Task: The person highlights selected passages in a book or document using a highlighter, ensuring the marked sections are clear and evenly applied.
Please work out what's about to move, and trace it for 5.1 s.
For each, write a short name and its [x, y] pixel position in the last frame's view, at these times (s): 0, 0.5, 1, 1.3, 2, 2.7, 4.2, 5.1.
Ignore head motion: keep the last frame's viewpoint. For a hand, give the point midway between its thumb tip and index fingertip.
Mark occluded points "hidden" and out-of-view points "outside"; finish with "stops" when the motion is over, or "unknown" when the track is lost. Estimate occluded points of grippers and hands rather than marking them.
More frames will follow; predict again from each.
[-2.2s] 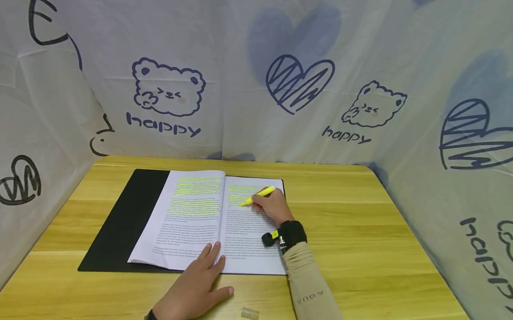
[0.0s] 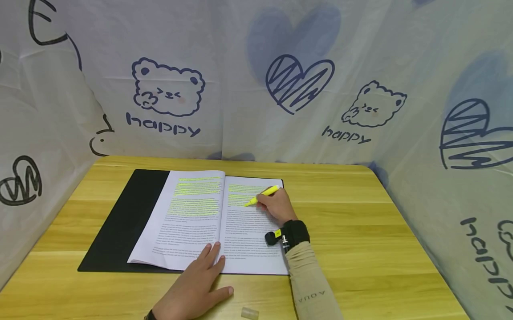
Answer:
right hand: [256, 196] [257, 196] [258, 196] [259, 196] [260, 196] [261, 196] [265, 195] [267, 195]

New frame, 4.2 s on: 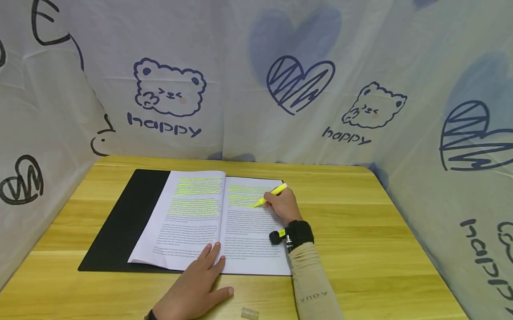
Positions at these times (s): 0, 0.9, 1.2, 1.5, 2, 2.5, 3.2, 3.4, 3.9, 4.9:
yellow highlighter: [271, 195] [272, 195] [274, 195] [274, 195] [275, 195] [276, 195] [278, 195] stops
right hand: [265, 196] [267, 195] [268, 195] [268, 195] [269, 195] [271, 195] [272, 195] stops

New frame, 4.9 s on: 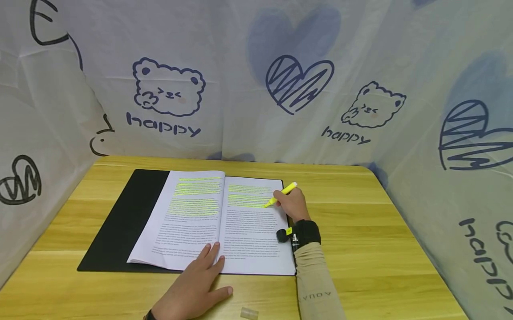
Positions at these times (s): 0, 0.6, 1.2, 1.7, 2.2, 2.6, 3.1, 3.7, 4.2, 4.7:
yellow highlighter: [281, 195] [282, 195] [283, 195] [284, 195] [286, 194] [286, 195] [287, 195] [309, 194] [265, 209] [258, 195]
right hand: [275, 195] [276, 195] [277, 194] [278, 194] [279, 195] [280, 195] [281, 193] [305, 193] [262, 208] [250, 194]

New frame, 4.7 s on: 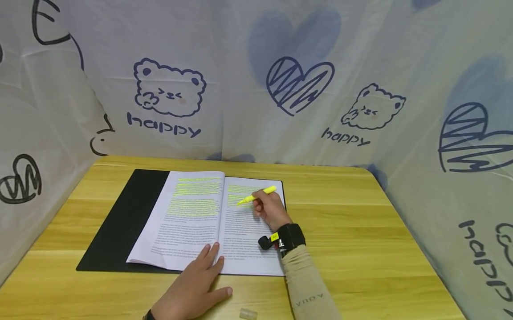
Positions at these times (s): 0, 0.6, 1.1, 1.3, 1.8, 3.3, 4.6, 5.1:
yellow highlighter: [257, 196] [247, 199] [246, 200] [246, 200] [248, 200] [308, 203] [247, 199] [246, 200]
right hand: [250, 194] [242, 198] [241, 200] [241, 200] [242, 200] [299, 202] [242, 198] [240, 200]

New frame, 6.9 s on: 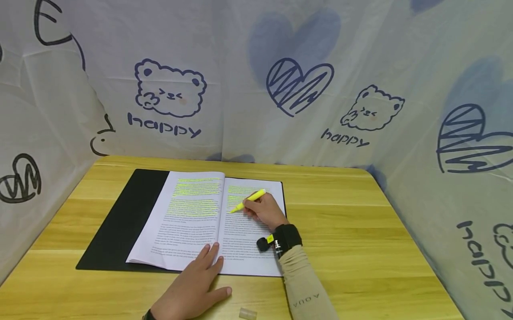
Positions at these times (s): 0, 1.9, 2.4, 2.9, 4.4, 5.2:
yellow highlighter: [248, 201] [256, 201] [258, 200] [259, 200] [266, 200] [269, 199]
right hand: [243, 200] [250, 199] [252, 200] [254, 199] [261, 200] [263, 199]

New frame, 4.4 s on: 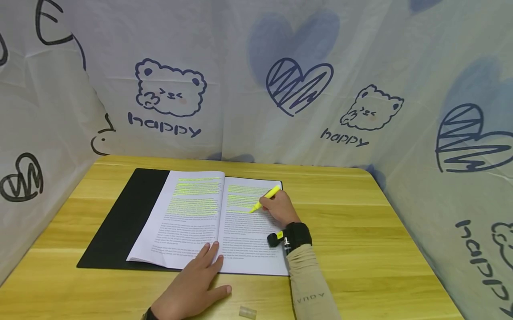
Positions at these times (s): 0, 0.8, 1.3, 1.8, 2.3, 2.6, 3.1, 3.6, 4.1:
yellow highlighter: [265, 199] [269, 198] [270, 198] [272, 198] [275, 198] [276, 198] [279, 198] [290, 194] [289, 208]
right hand: [260, 199] [262, 198] [264, 199] [266, 199] [268, 198] [270, 198] [273, 198] [284, 193] [284, 208]

